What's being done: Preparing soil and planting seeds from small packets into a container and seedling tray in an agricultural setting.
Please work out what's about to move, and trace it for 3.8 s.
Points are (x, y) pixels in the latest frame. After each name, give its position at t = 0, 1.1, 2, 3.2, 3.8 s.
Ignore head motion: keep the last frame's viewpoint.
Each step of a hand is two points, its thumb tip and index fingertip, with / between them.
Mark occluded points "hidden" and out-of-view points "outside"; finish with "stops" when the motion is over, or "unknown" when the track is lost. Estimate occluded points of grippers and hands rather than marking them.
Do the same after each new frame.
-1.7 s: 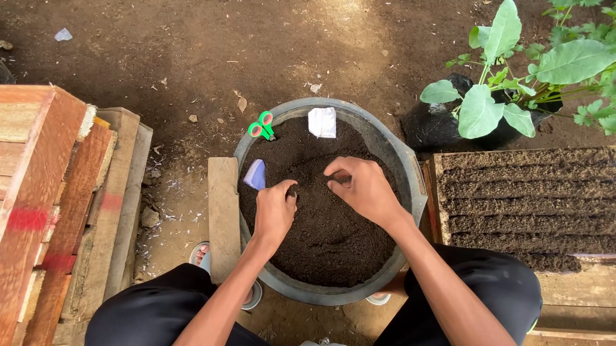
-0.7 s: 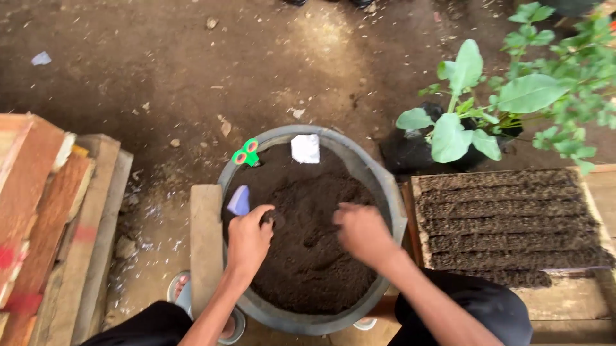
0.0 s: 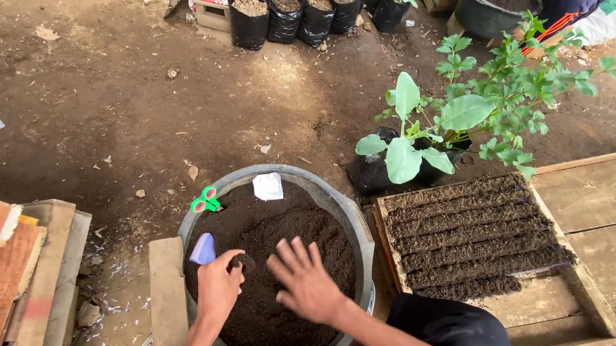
small purple plastic seedling bag: (242, 264) (237, 264) (234, 268) (266, 289) (270, 284)
left hand: (235, 264)/(246, 253) (230, 265)/(239, 253) (226, 272)/(235, 258) (262, 294)/(270, 277) (266, 294)/(273, 281)
right hand: (274, 297)/(266, 258) (250, 329)/(238, 286) (280, 254)/(279, 249) (279, 289)/(276, 274) (277, 284)/(273, 272)

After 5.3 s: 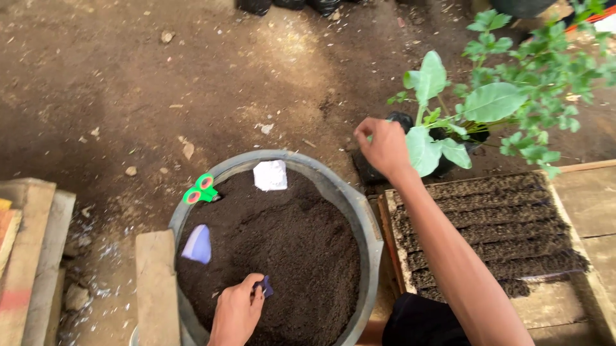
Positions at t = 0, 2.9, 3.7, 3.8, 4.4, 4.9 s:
small purple plastic seedling bag: (263, 286) (252, 278) (270, 279) (273, 282) (280, 282) (265, 276)
left hand: (259, 291)/(262, 281) (281, 275)/(282, 267) (264, 270)/(251, 288) (269, 272)/(258, 291) (274, 277)/(273, 283) (255, 272)/(257, 256)
right hand: (360, 131)/(356, 136) (281, 282)/(290, 278) (288, 267)/(287, 252) (285, 258)/(291, 242) (276, 274)/(271, 270) (277, 282)/(269, 272)

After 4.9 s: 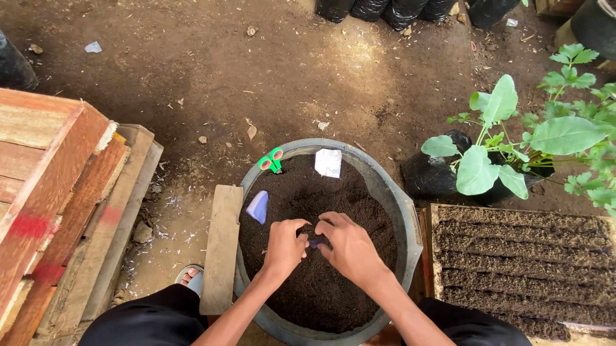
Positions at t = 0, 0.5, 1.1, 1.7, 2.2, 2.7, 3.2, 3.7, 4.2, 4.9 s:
small purple plastic seedling bag: (313, 239) (325, 243) (317, 241) (311, 238) (313, 248) (319, 248) (311, 240) (316, 249) (406, 228) (585, 333)
left hand: (304, 235)/(306, 222) (334, 258)/(334, 225) (325, 248)/(328, 235) (318, 249)/(319, 241) (318, 254)/(322, 253) (321, 260)/(323, 252) (319, 250)/(322, 246) (320, 256)/(329, 240) (325, 246)/(326, 232) (279, 249)/(277, 244)
right hand: (324, 245)/(319, 235) (329, 232)/(330, 232) (335, 216)/(326, 215) (331, 267)/(331, 250) (338, 233)/(330, 226) (325, 260)/(322, 241) (324, 247)/(327, 240) (317, 256)/(321, 244) (409, 235)/(412, 231) (577, 340)/(589, 344)

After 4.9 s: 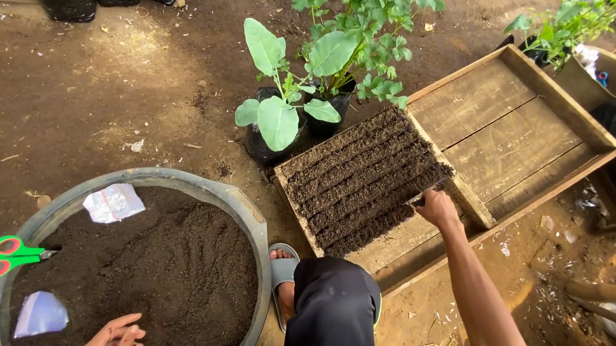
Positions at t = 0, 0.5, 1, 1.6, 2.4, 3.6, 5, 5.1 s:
small purple plastic seedling bag: hidden hidden hidden hidden (42, 338) (102, 301) (117, 301) (122, 302)
left hand: (136, 322)/(139, 313) (129, 324)/(132, 318) outside/(53, 339) outside (45, 323)/(42, 332) (97, 311)/(96, 324) (97, 299)/(114, 291) (108, 296)/(124, 290)
right hand: (418, 210)/(425, 208) (415, 202)/(414, 203) (358, 163)/(359, 159) (66, 325)/(73, 315) (44, 331)/(82, 327) (116, 306)/(128, 302) (111, 309)/(115, 265) outside/(120, 278)

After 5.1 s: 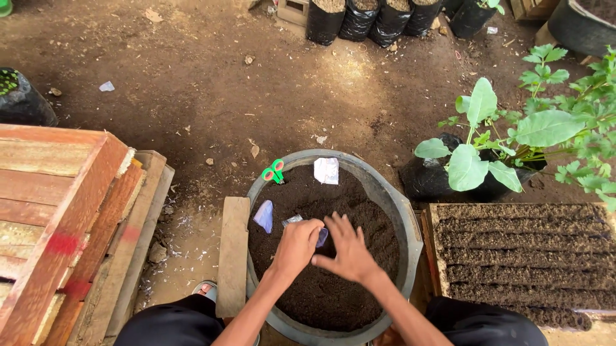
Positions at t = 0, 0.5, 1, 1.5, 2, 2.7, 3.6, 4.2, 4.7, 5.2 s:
small purple plastic seedling bag: (321, 236) (324, 242) (336, 253) (337, 251) (332, 251) (321, 241) (324, 246) (323, 246) (321, 241) (318, 242)
left hand: (316, 228)/(325, 229) (318, 236)/(323, 235) (326, 250)/(329, 250) (326, 250)/(328, 243) (323, 248)/(324, 246) (319, 239)/(325, 237) (330, 256)/(335, 249) (328, 258)/(334, 244) (323, 251)/(326, 237) (320, 249)/(321, 241)
right hand: (307, 259)/(324, 221) (330, 278)/(326, 261) (337, 236)/(335, 235) (340, 234)/(335, 224) (337, 242)/(332, 236) (326, 252)/(327, 250) (332, 250)/(329, 243) (330, 239)/(343, 216) (328, 262)/(338, 258) (331, 234)/(342, 239)

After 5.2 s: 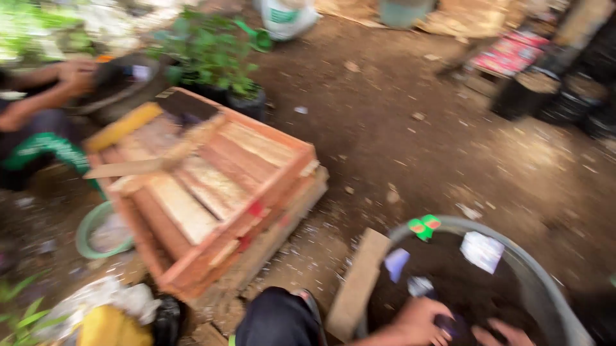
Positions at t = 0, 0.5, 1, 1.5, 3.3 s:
small purple plastic seedling bag: (450, 327) outside (458, 343) (457, 334) (446, 341)
left hand: (450, 337)/(455, 328) outside/(470, 340) outside/(468, 334) outside/(469, 345) outside/(458, 340)
right hand: (473, 328)/(487, 342) (494, 335)/(492, 328) outside/(489, 326) outside outside/(447, 334)

